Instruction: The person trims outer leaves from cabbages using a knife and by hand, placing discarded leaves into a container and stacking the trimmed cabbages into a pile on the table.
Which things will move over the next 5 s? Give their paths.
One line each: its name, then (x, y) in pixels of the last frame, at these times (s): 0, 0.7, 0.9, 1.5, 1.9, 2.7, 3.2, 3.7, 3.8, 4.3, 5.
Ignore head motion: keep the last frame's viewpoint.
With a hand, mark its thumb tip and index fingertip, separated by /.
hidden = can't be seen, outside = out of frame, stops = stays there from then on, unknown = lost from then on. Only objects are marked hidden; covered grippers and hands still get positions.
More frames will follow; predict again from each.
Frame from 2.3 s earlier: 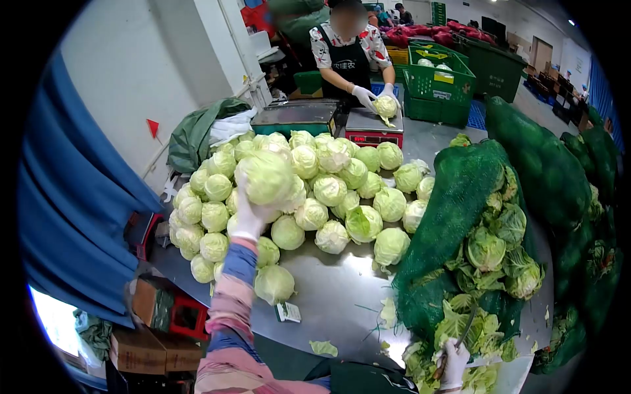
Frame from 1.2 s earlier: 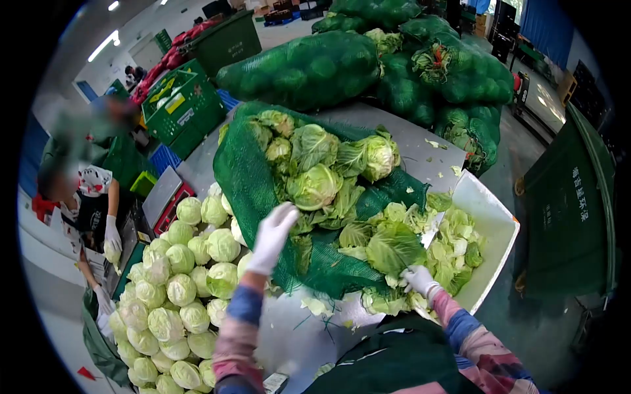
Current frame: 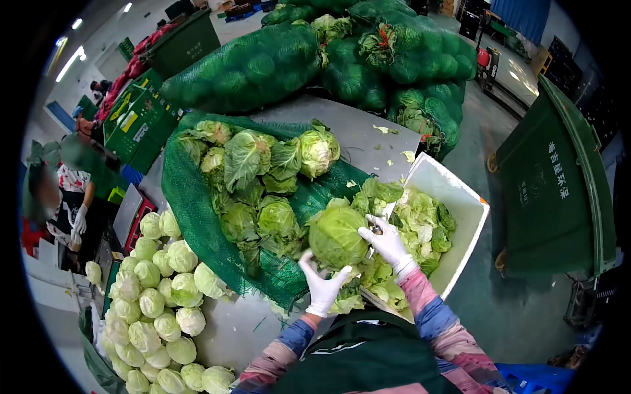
knife: (373, 241) (372, 231) (390, 243) (354, 263) (373, 257) (404, 246) (348, 261) (372, 246) (373, 248) (333, 260) (355, 236)
green cabbage: (338, 236) (342, 264) (329, 267) (332, 266) (332, 269) (336, 270) (326, 264) (320, 265) (308, 269) (318, 263) (314, 273)
left hand: (350, 268)/(315, 250) (352, 285)/(336, 248) (340, 284)/(310, 252) (348, 275)/(316, 247) (343, 285)/(313, 255) (334, 279)/(317, 257) (335, 271)/(307, 259) (308, 274)/(291, 262) (290, 272)/(284, 262) (337, 280)/(304, 252) (319, 296)/(292, 260)
right hand: (359, 230)/(367, 216) (375, 241)/(381, 239) (386, 259)/(393, 251) (359, 276)/(364, 275) (357, 278)/(359, 272) (398, 256)/(412, 244) (350, 270)/(362, 254) (376, 254)/(374, 248) (376, 259)/(375, 253) (341, 272)/(348, 247) (359, 249)/(367, 239)

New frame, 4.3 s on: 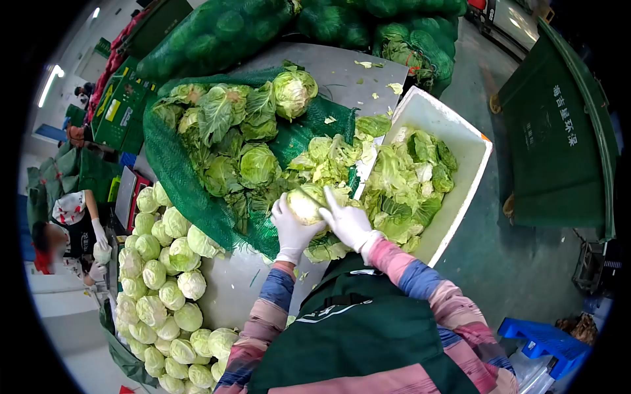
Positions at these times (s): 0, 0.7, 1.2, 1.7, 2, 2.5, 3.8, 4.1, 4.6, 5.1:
knife: (314, 200) (340, 175) (316, 188) (325, 190) (349, 174) (307, 193) (313, 189) (317, 164) (339, 162) (317, 192)
green cabbage: (305, 207) (302, 218) (314, 207) (316, 207) (310, 216) (310, 204) (321, 195) (328, 201) (310, 219) (299, 208)
left hand: (321, 222)/(283, 195) (304, 242)/(273, 204) (326, 230)/(291, 193) (328, 225)/(295, 192) (315, 241)/(283, 210) (324, 218)/(291, 198) (332, 210)/(304, 189) (338, 216)/(308, 189) (315, 239)/(285, 211) (298, 226)/(280, 210)
right hand: (322, 212)/(328, 185) (346, 188)/(355, 177) (322, 201)/(331, 178) (320, 196)/(332, 180) (349, 184)/(361, 180) (317, 200)/(324, 176) (324, 195)/(327, 170) (322, 169)/(335, 166) (343, 174)/(353, 168) (309, 209)/(317, 165)

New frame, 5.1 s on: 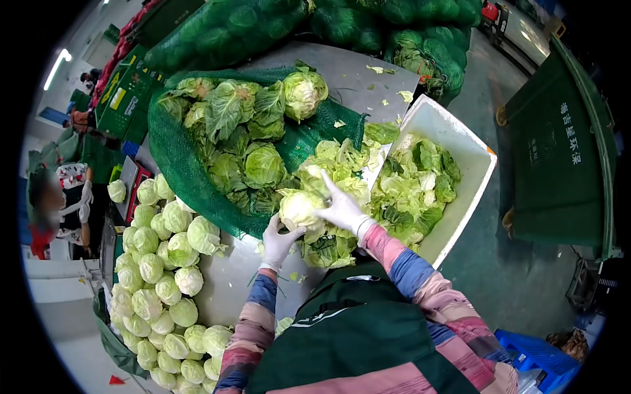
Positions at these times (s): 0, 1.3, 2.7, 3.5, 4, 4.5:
knife: (323, 197) (296, 212) (341, 204) (369, 194) (384, 189) (372, 180)
green cabbage: (302, 211) (295, 203) (149, 203) stops
green cabbage: (263, 165) (263, 165) (263, 165) (263, 165) (263, 161) (337, 181)
left hand: (301, 229)/(284, 212) (286, 216)/(287, 199) (131, 246)/(131, 248) (238, 193)/(239, 166) (280, 170)/(257, 144) (352, 194)/(322, 163)
right hand: (314, 214)/(324, 170) (311, 226)/(317, 190) (340, 219)/(343, 208) (327, 215)/(330, 207) (376, 206)/(386, 184) (370, 187)/(379, 180)

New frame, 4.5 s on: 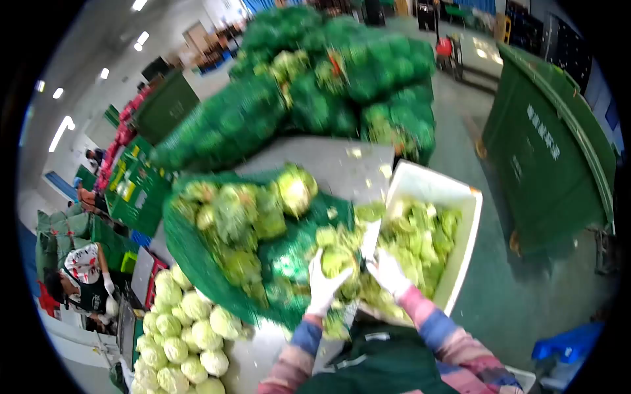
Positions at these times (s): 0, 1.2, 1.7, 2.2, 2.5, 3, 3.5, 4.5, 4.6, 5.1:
knife: (367, 256) (355, 271) (348, 278) (344, 272) (333, 265) (358, 264) (329, 270) (359, 250) (348, 255) (393, 233)
green cabbage: (337, 263) (337, 282) (328, 287) (321, 287) (322, 288) (337, 278) (334, 274) (350, 264) (351, 263) (349, 267)
left hand: (350, 272)/(321, 251) (346, 291)/(320, 268) (333, 295)/(311, 284) (311, 290)/(297, 289) (314, 291)/(301, 287) (348, 290)/(319, 271) (340, 280)/(323, 261) (365, 277)/(333, 258) (362, 275)/(334, 255) (356, 281)/(331, 257)
right hand: (366, 262)/(373, 255) (361, 282)/(364, 275) (349, 282)/(349, 272) (340, 279)/(344, 271) (338, 273)/(342, 268) (361, 272)/(359, 257) (342, 275)/(337, 254) (365, 261)/(368, 254) (361, 263)/(364, 248) (397, 235)/(400, 227)

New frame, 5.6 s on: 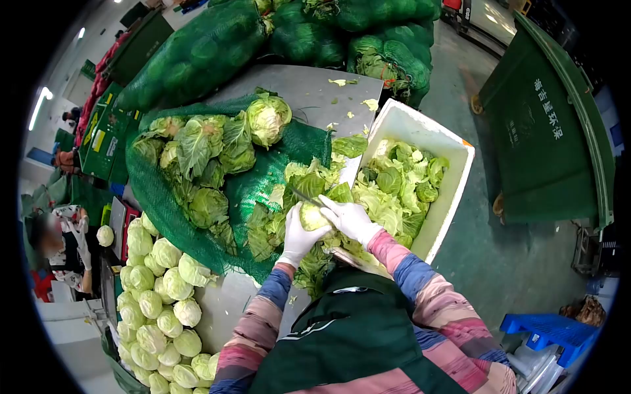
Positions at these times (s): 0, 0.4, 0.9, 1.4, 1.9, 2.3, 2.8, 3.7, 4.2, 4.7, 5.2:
knife: (309, 199) (330, 186) (311, 205) (320, 203) (317, 206) (340, 205) (317, 218) (307, 217) (336, 207) (315, 219) (303, 236)
green cabbage: (315, 216) (324, 219) (320, 230) (320, 236) (316, 232) (315, 237) (318, 230) (314, 236) (319, 241) (306, 237) (303, 235)
left hand: (328, 230)/(302, 202) (332, 234)/(303, 208) (326, 250)/(292, 212) (321, 258)/(298, 225) (333, 246)/(295, 225) (325, 254)/(297, 223) (330, 247)/(299, 213) (325, 255)/(289, 222) (321, 263)/(300, 225) (308, 256)/(286, 226) (306, 253)/(285, 225)
right hand: (323, 213)/(321, 195) (335, 195)/(336, 185) (322, 226)/(323, 199) (321, 226)/(333, 215) (318, 226)/(329, 207) (340, 221)/(345, 220) (327, 230)/(328, 209) (312, 235)/(317, 209) (331, 221)/(334, 205) (312, 236)/(320, 218) (318, 245)/(318, 218)

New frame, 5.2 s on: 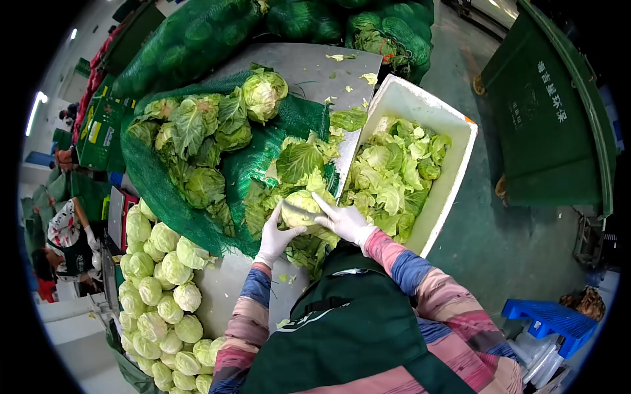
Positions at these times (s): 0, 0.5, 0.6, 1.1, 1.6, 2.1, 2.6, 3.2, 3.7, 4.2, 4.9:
knife: (301, 211) (305, 194) (296, 186) (252, 247) (363, 156) (324, 211) hidden hidden (342, 150) (365, 151) (329, 189)
green cabbage: (301, 210) (290, 213) (283, 212) (259, 210) (193, 234) (135, 267) hidden hidden hidden hidden hidden
green cabbage: (203, 187) (203, 187) (203, 187) (203, 187) (203, 187) (203, 187) (201, 182) (278, 179) (320, 192) (310, 194) (309, 190)
left hand: (304, 229)/(283, 201) (287, 211)/(279, 202) (268, 212)/(279, 201) (238, 227)/(259, 203) (171, 251)/(188, 220) (155, 261)/(140, 262) (216, 204)/(202, 169) (293, 196)/(264, 168) (343, 212)/(307, 163) (319, 219)/(286, 180) (319, 198)/(286, 175)
right hand: (317, 220)/(317, 192) (300, 221)/(305, 197) (294, 219)/(295, 194) (284, 243)/(263, 219) (354, 190)/(351, 182) (322, 226)/(322, 218) (325, 244)/(332, 242) (307, 192)/(319, 162) (339, 174)/(340, 161) (369, 175)/(374, 160) (336, 206)/(344, 200)

